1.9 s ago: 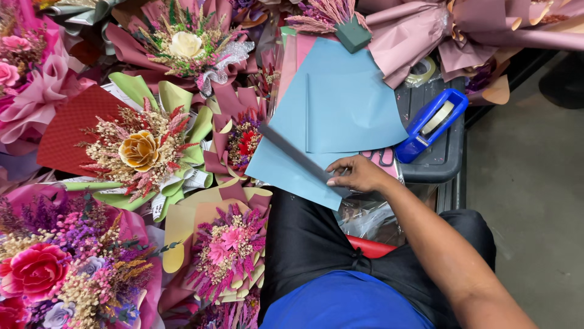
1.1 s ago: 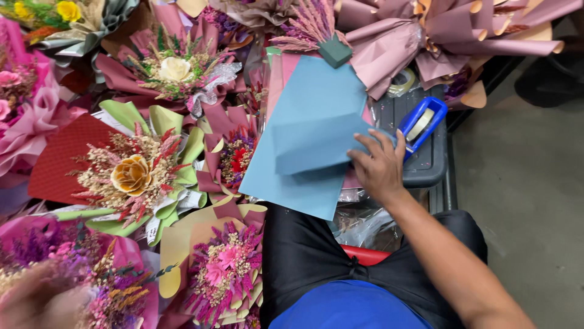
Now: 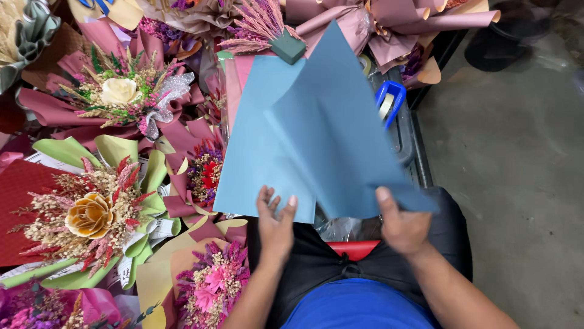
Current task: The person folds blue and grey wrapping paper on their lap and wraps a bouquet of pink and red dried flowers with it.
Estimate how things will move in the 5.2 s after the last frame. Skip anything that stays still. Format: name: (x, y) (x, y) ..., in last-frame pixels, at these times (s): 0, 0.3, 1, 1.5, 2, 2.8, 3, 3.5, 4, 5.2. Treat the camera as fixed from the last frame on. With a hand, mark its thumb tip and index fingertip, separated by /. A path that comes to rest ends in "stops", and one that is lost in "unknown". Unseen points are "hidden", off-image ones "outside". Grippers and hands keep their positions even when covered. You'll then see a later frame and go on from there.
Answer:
small square blue and grey wrapping sheet: (345, 133) (319, 184) (316, 213) (318, 199) (312, 189) (324, 194) (325, 194) (323, 189) (326, 195) (325, 197)
left hand: (294, 201)/(268, 188) (281, 215)/(314, 199) (314, 211)/(311, 209) (312, 203)/(305, 207) (319, 200)/(317, 213) (315, 198)/(314, 212) (316, 196)/(317, 214) (326, 198)/(320, 213) (306, 194)/(318, 207) (294, 205)/(262, 189)
right hand: (372, 191)/(378, 180) (319, 230)/(315, 234) (356, 211)/(357, 198) (350, 209)/(355, 197) (327, 225)/(330, 193) (336, 193)/(342, 206) (341, 184)/(346, 202) (337, 178)/(346, 194) (336, 180)/(343, 188) (355, 190)/(346, 183)

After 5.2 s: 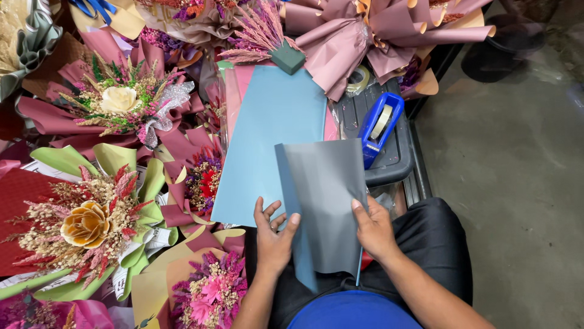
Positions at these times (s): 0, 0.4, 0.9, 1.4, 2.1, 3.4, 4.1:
small square blue and grey wrapping sheet: (324, 208) (312, 202) (314, 191) (300, 196) (315, 190) (291, 192) (289, 180)
left hand: (294, 217)/(261, 200) (262, 219)/(266, 217) (224, 198)/(240, 189) (263, 219)/(248, 208) (304, 219)/(301, 195) (289, 201)/(293, 203) (294, 203)/(306, 218)
right hand: (354, 202)/(345, 194) (361, 200)/(356, 190) (347, 208)/(342, 209) (336, 209)/(335, 207) (322, 213)/(329, 209) (337, 220)/(327, 187) (335, 225)/(317, 193)

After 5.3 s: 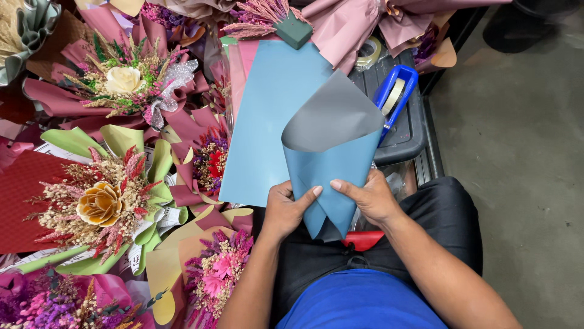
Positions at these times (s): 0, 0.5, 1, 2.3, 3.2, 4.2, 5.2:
small square blue and grey wrapping sheet: (330, 155) (330, 157) (329, 156) (339, 150) (346, 150) (357, 128) (365, 124)
left hand: (320, 185)/(312, 195) (317, 178)/(309, 190) (318, 179)/(311, 190) (310, 162)/(309, 174) (324, 169)/(319, 168) (325, 153)/(310, 140) (266, 167)/(219, 159)
right hand: (323, 176)/(331, 174) (323, 171)/(329, 169) (325, 171)/(329, 166) (330, 159)/(338, 152) (332, 162)/(340, 154) (363, 130)/(366, 116) (356, 135)/(363, 119)

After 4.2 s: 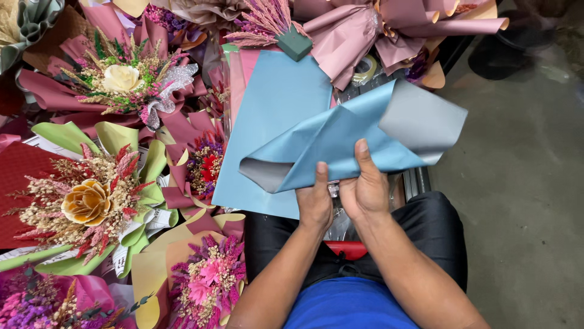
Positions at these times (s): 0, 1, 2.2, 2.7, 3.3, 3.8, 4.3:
small square blue and grey wrapping sheet: (356, 137) (364, 135) (285, 191) (289, 188) (285, 183) (282, 176) (277, 174)
left hand: (325, 160)/(310, 147) (266, 170)/(219, 160) (268, 216)/(269, 217) (274, 213)/(274, 216) (276, 208)/(271, 208) (275, 206)/(262, 202) (276, 199)/(252, 186)
right hand: (362, 140)/(365, 127) (355, 144)/(362, 130) (300, 210)/(294, 201) (288, 204)/(300, 190) (293, 202)/(298, 189) (299, 193)/(299, 187) (302, 192)/(303, 186)

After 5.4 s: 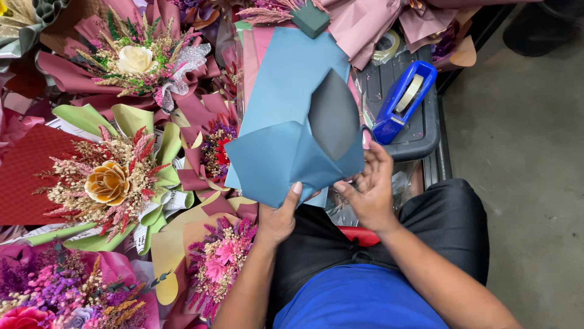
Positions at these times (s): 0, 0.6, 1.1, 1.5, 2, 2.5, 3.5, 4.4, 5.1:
small square blue and grey wrapping sheet: (299, 154) (320, 160) (336, 153) (341, 154) (344, 158) (340, 150) (341, 155) (336, 156) (328, 155)
left hand: (307, 190)/(301, 172) (305, 204)/(312, 195) (317, 171)/(317, 179) (316, 170)/(324, 182) (316, 179)/(310, 184) (317, 174)/(301, 176) (316, 187)/(325, 162) (336, 188)/(333, 189) (326, 190)/(319, 172)
right hand: (335, 180)/(371, 143) (334, 192)/(334, 185) (336, 181)/(341, 175) (337, 178)/(348, 165) (341, 181)/(351, 168) (336, 172)/(343, 178) (340, 172)/(342, 181) (334, 173)/(338, 175) (336, 181)/(341, 182)

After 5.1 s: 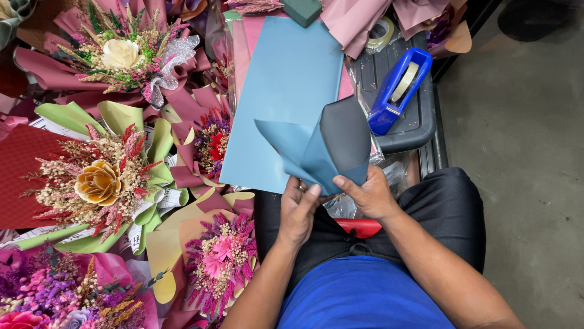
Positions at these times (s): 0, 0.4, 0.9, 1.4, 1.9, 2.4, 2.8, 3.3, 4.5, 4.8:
small square blue and grey wrapping sheet: (321, 149) (326, 148) (325, 153) (337, 160) (328, 152) (305, 162) (292, 157) (290, 138) (292, 156) (289, 159)
left hand: (320, 185)/(313, 167) (318, 181)/(308, 169) (310, 179)/(305, 180) (317, 224)/(313, 179) (310, 184)/(303, 174) (274, 166)/(281, 160) (233, 147)/(237, 140) (244, 139)/(237, 150) (283, 180)/(259, 166) (281, 176)/(254, 178)
right hand: (330, 176)/(336, 176) (339, 159)/(342, 168) (338, 172)/(340, 165) (314, 189)/(316, 179) (336, 182)/(332, 173) (344, 169)/(335, 155) (357, 167)/(353, 129) (338, 164)/(331, 166) (354, 174)/(339, 169) (330, 174)/(338, 156)

